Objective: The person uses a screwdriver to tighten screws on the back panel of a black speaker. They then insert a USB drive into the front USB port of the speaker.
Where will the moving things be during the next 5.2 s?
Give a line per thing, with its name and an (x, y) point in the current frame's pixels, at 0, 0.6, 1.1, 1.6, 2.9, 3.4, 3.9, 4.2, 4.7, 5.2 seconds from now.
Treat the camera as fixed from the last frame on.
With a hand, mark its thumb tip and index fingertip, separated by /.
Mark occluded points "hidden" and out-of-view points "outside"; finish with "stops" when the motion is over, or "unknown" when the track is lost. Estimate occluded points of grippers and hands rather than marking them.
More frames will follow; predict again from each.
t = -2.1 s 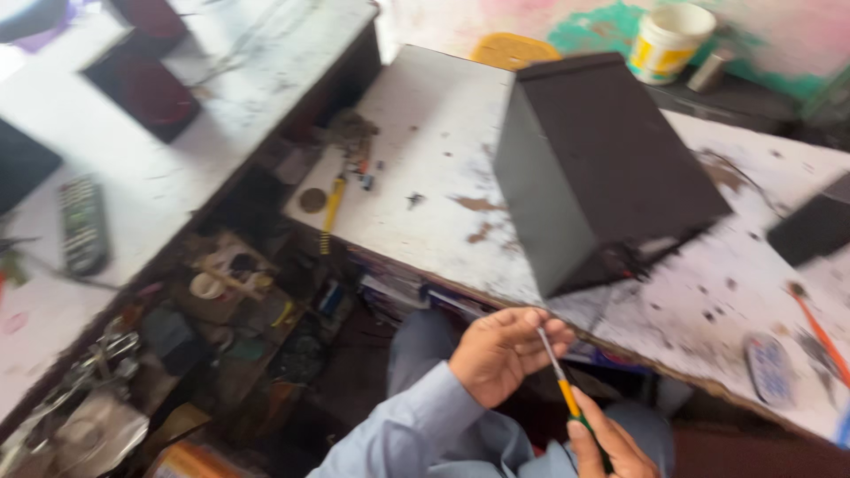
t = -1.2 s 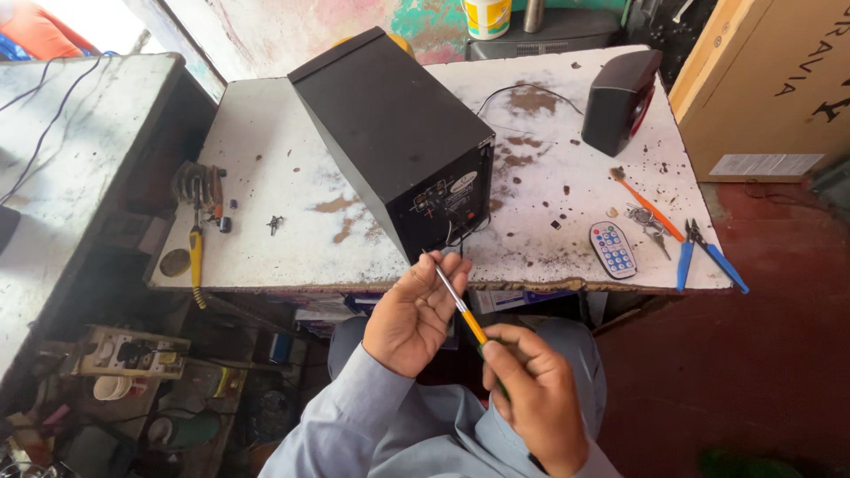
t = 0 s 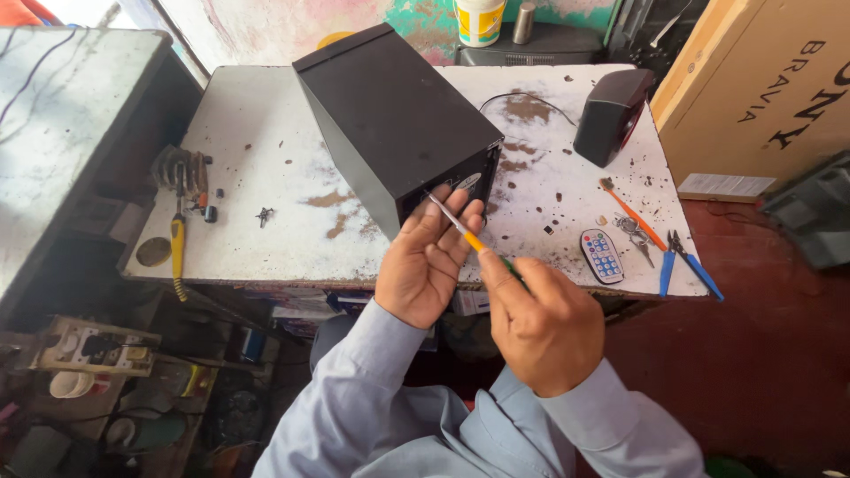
green and yellow screwdriver: (474, 242) (475, 252) (471, 250) (462, 248) (559, 243) (568, 254) (557, 253) (553, 255) (546, 243) (523, 249)
left hand: (427, 208)/(445, 192) (445, 210)/(455, 211) (448, 215)/(461, 213) (420, 225)/(390, 154) (445, 206)/(436, 174) (445, 205)/(436, 173) (445, 203)/(436, 174) (442, 199)/(435, 169) (442, 198)/(434, 165) (433, 202)/(424, 169)
right hand: (492, 279)/(488, 253) (495, 284)/(508, 262) (490, 292)/(509, 283) (466, 289)/(495, 262) (571, 262)/(575, 258) (574, 263)/(579, 257) (559, 267)/(552, 270) (567, 268)/(564, 262) (548, 260)/(541, 265) (551, 269)/(548, 273)

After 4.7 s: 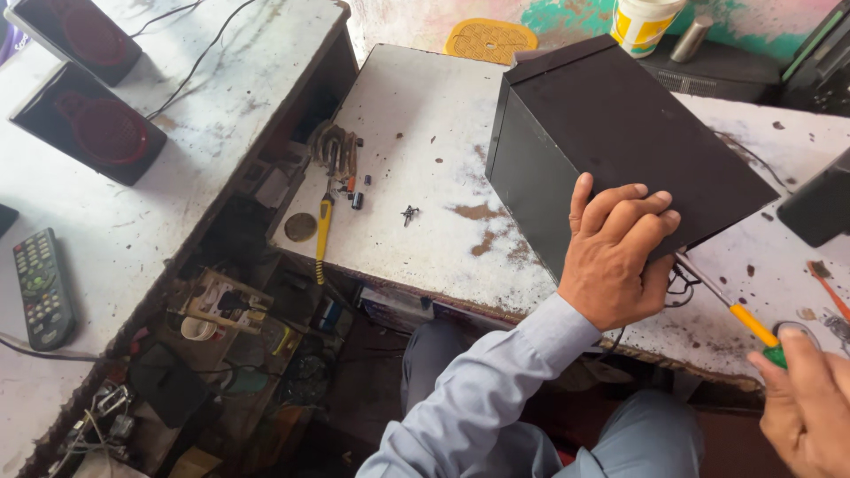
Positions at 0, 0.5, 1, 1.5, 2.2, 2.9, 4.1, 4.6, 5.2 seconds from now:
green and yellow screwdriver: (753, 325) (734, 332) (724, 331) (724, 328) (742, 331) (739, 326) (746, 325) (775, 396) (697, 429)
left hand: (662, 259)/(672, 223) (650, 263)/(662, 227) (652, 260)/(660, 229) (652, 261)/(660, 230) (650, 258)/(659, 228) (655, 260)/(660, 228) (591, 264)/(604, 214) (415, 216)/(417, 212) (493, 284)/(502, 278)
right hand: (760, 350)/(733, 347) (787, 374)/(763, 369) (755, 365)/(761, 346) (748, 356)/(732, 350) (748, 365)/(758, 336) (750, 368)/(769, 340) (795, 327)/(736, 357) (825, 409)/(761, 426) (715, 474)/(699, 430)

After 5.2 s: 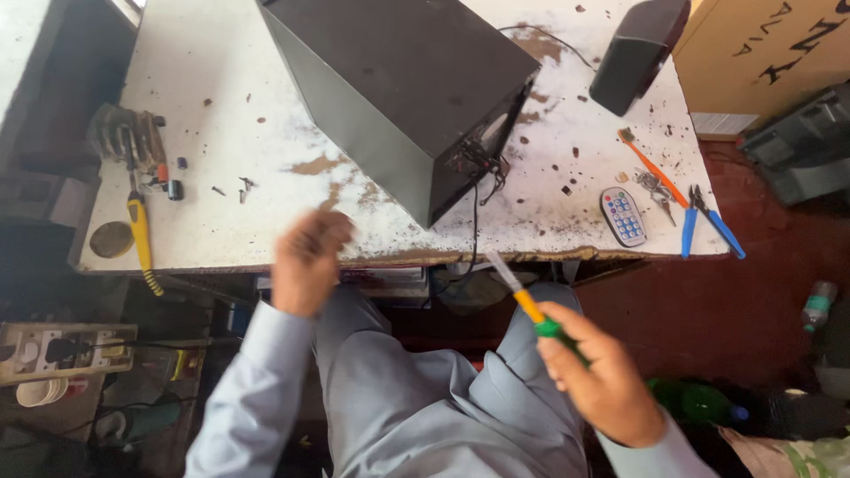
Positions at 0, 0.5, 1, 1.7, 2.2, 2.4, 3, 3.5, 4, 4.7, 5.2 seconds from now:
green and yellow screwdriver: (530, 307) (522, 326) (532, 325) (511, 242) (507, 244) (515, 238) (502, 242) (496, 238) (505, 228) (522, 229) (522, 230)
small dark screw: hidden (463, 278) (464, 267) (444, 187) (450, 187) (453, 187) (440, 194) (438, 191) (448, 184) hidden hidden
left hand: (341, 232)/(347, 223) (453, 276)/(458, 274) (464, 271)/(470, 272) (445, 202)/(462, 197) (459, 208)/(475, 190) (465, 198)/(469, 194) (469, 197)/(472, 201) (462, 196)/(466, 195) (459, 191)/(471, 193) (464, 198)/(478, 173) (470, 212)/(468, 199)
right hand: (545, 340)/(533, 307) (538, 352)/(533, 315) (547, 355)/(539, 312) (529, 283)/(526, 243) (529, 269)/(529, 240) (541, 255)/(541, 233) (514, 285)/(555, 243) (505, 280)/(536, 243) (520, 263)/(540, 244) (537, 251)/(557, 232) (531, 276)/(548, 242)

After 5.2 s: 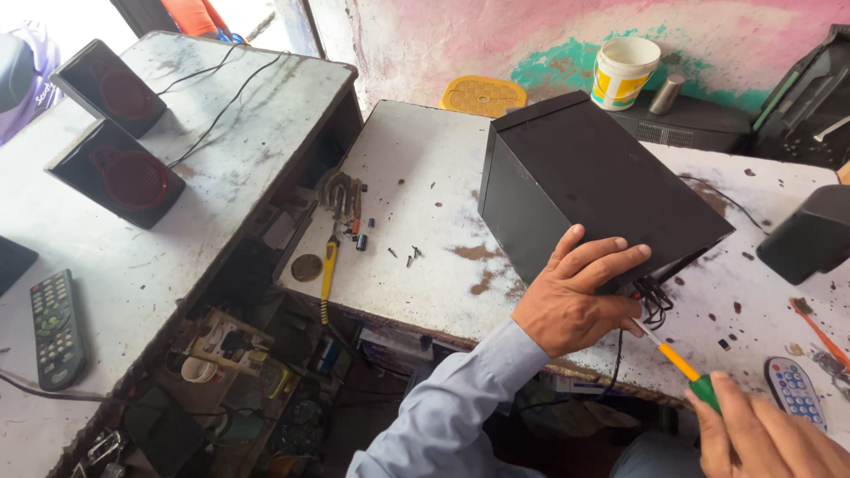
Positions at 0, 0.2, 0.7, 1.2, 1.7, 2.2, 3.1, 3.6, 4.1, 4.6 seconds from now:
green and yellow screwdriver: (679, 362) (668, 367) (665, 369) (659, 367) (656, 369) (662, 363) (657, 381) (720, 438) (719, 462) (692, 476)
small dark screw: (392, 252) (392, 252) (392, 252) (392, 252) (392, 252) (392, 252) (392, 252) (392, 252) (495, 309) (633, 386)
left hand: (634, 331)/(635, 318) (627, 333)/(628, 317) (622, 321)/(631, 320) (602, 308)/(626, 317) (619, 319)/(625, 317) (610, 309)/(639, 303) (613, 258)/(632, 232) (440, 268)/(438, 252) (381, 256)/(387, 252) (621, 380)/(632, 382)
right hand: (683, 415)/(710, 385) (685, 396)/(671, 402) (695, 394)/(703, 401) (684, 388)/(661, 400) (686, 389)/(681, 399) (677, 400)/(671, 400) (677, 406)/(651, 399) (732, 468)/(735, 443) outside outside

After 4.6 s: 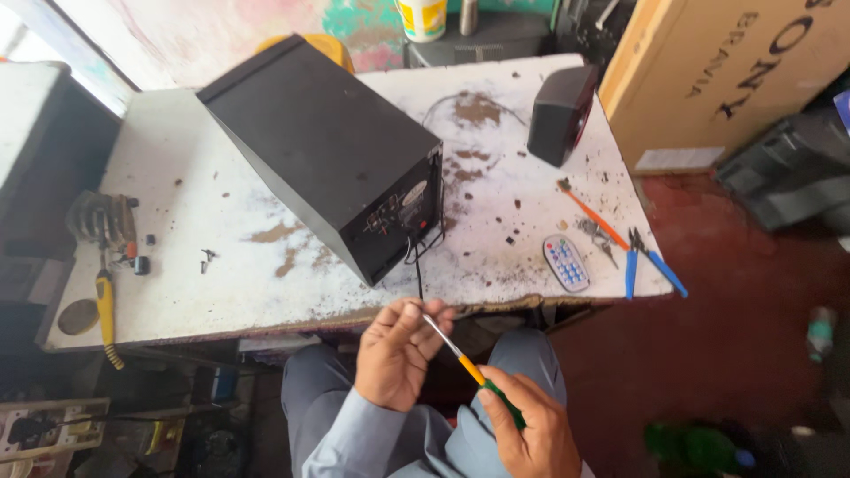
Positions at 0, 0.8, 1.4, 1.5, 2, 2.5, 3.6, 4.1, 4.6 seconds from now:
green and yellow screwdriver: (471, 369) (503, 280) (483, 230) (482, 224) (486, 222) (487, 226) (485, 229) (485, 220) (481, 224)
small dark screw: (421, 311) (455, 229) (433, 184) (430, 182) (428, 181) (433, 185) (432, 187) hidden hidden
left hand: (408, 309)/(419, 307) (451, 248)/(464, 239) (455, 220)/(460, 199) (458, 220)/(467, 199) (464, 202)/(453, 206) (466, 203)/(470, 203) (468, 204)/(470, 209) (470, 240)/(458, 233) (447, 142)/(438, 146)
right hand: (487, 392)/(488, 367) (516, 305)/(519, 280) (494, 259)/(494, 231) (496, 256)/(495, 228) (505, 256)/(520, 218) (504, 269)/(519, 237) (498, 277)/(521, 235) (500, 246)/(497, 246) (496, 236)/(486, 251)

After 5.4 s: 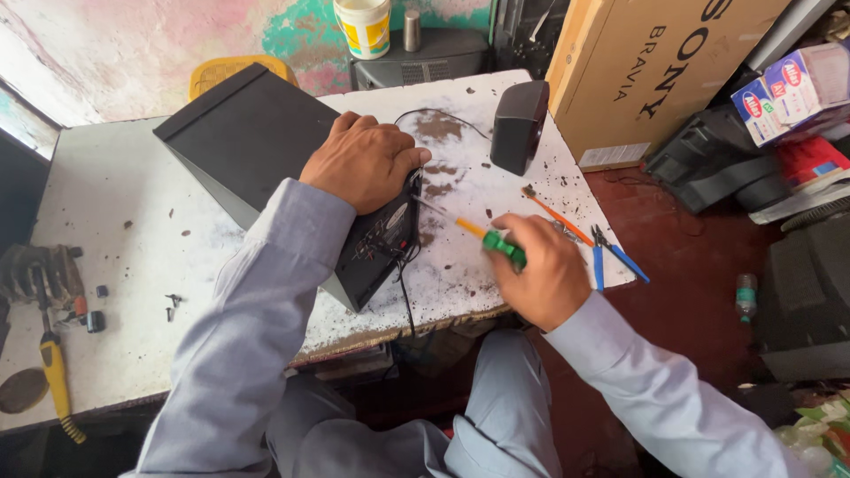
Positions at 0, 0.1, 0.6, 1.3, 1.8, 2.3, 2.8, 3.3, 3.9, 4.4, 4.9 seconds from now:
green and yellow screwdriver: (471, 228) (470, 224) (470, 223) (470, 222) (465, 234) (464, 238) (462, 236) (521, 240) (562, 289) (441, 413) (479, 418)
left hand: (424, 154)/(415, 162) (421, 155)/(414, 163) (422, 151)/(411, 159) (424, 150)/(414, 156) (426, 153)/(413, 160) (425, 152)/(416, 160) (428, 156)/(417, 162) (217, 144)/(214, 132) (172, 306)/(162, 307) (360, 385)/(358, 378) (415, 382)/(415, 381)
right hand: (483, 258)/(494, 232) (482, 256)/(491, 234) (482, 250)/(493, 223) (483, 246)/(492, 229) (481, 242)/(478, 247) (486, 233)/(468, 258) (467, 254)/(460, 250) (544, 238)/(546, 275) (584, 297)/(557, 304) (461, 433)/(449, 407) (498, 435)/(482, 412)

